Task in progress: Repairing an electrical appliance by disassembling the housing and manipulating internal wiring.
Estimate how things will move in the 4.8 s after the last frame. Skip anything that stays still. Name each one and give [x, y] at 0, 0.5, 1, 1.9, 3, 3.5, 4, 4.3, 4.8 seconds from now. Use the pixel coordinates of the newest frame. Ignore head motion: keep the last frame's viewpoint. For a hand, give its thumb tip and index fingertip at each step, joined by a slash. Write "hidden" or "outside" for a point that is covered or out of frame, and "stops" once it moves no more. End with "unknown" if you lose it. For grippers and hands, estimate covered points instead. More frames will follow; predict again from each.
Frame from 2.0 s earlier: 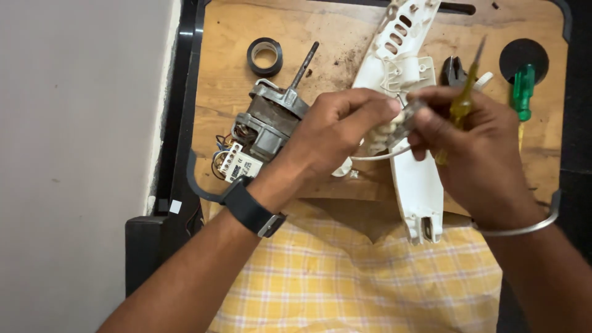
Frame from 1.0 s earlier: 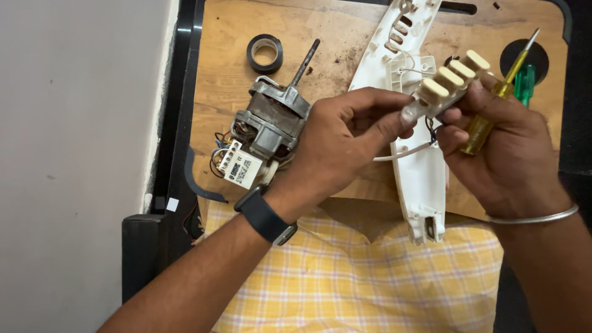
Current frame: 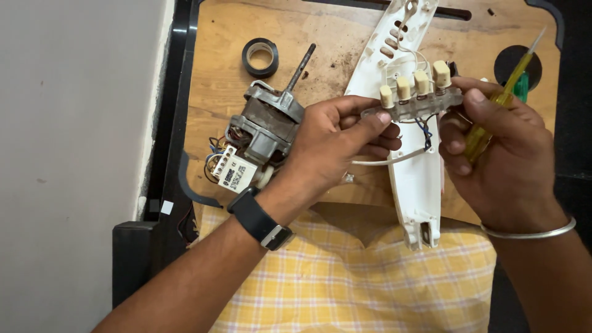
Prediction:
four-button switch assembly: [416, 100] [402, 108] [385, 105] [394, 115] [377, 105] [382, 121] [377, 108] [372, 105] [380, 106]
yellow tester screwdriver: [503, 98] [485, 97] [465, 120] [455, 151] [448, 142] [445, 154] [433, 150] [425, 148] [445, 143]
left hand: [384, 116]/[390, 110] [404, 139]/[402, 114] [397, 127]/[391, 127] [399, 137]/[387, 117] [392, 124]/[386, 115] [382, 140]/[377, 122] [383, 129]/[376, 112] [379, 125]/[374, 116] [383, 129]/[377, 119]
right hand: [478, 95]/[462, 87] [457, 93]/[442, 92] [474, 124]/[486, 124] [451, 150]/[460, 134] [444, 141]/[448, 124] [449, 155]/[443, 148] [433, 152]/[431, 144] [423, 149]/[423, 139] [436, 141]/[443, 125]

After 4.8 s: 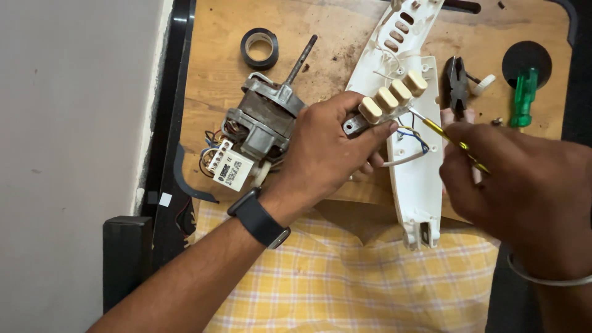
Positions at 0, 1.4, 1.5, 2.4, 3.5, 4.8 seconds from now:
four-button switch assembly: [388, 103] [393, 85] [391, 85] [392, 89] [384, 102] [377, 95]
yellow tester screwdriver: [458, 143] [475, 121] [471, 124] [454, 141] [440, 149] [420, 151]
left hand: [392, 126]/[384, 116] [400, 110]/[391, 119] [398, 108]/[390, 119] [396, 118]/[398, 107] [384, 128]/[385, 100] [379, 122]/[373, 111]
right hand: [448, 141]/[456, 125] [470, 124]/[464, 99] [464, 129]/[461, 100] [444, 146]/[441, 120] [431, 156]/[422, 128] [412, 155]/[410, 127]

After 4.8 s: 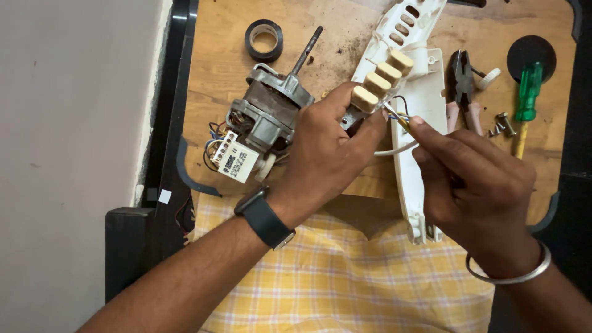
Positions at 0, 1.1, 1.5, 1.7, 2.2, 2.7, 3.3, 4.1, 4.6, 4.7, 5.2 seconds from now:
four-button switch assembly: [380, 88] [398, 110] [391, 93] [384, 91] [386, 75] [405, 97] [405, 86] [408, 85] [397, 80] [391, 63] [358, 47]
yellow tester screwdriver: [424, 143] [472, 161] [460, 149] [442, 145] [449, 129] [486, 148] [483, 133] [503, 110] [508, 118] [496, 153] [496, 153]
left hand: [382, 115]/[375, 104] [389, 129]/[394, 105] [388, 118]/[388, 105] [388, 116]/[384, 112] [386, 103]/[386, 104] [393, 121]/[405, 99] [401, 115]/[409, 78] [414, 125]/[412, 68] [400, 117]/[392, 67] [399, 98]/[387, 56] [336, 40]/[347, 70]
right hand: [415, 147]/[413, 119] [433, 165]/[428, 138] [420, 159]/[416, 131] [414, 158]/[415, 127] [419, 141]/[421, 115] [457, 153]/[454, 129] [486, 140]/[495, 111] [472, 124]/[482, 102] [491, 118]/[521, 106] [484, 132]/[511, 126] [477, 119]/[485, 110]

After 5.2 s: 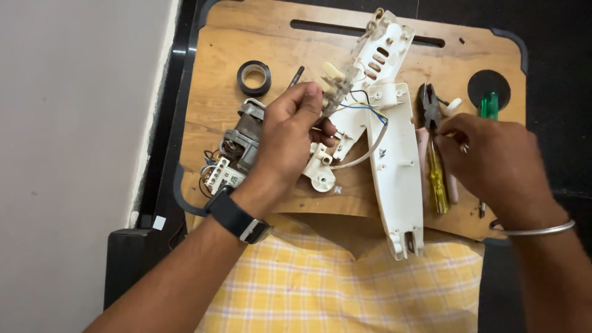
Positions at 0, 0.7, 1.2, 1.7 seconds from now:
left hand: [319, 85]/[329, 107] [304, 76]/[325, 97] [320, 81]/[327, 85] [318, 87]/[319, 84]
right hand: [445, 146]/[452, 139] [449, 129]/[450, 123] [503, 95]/[494, 95] [401, 177]/[385, 171]

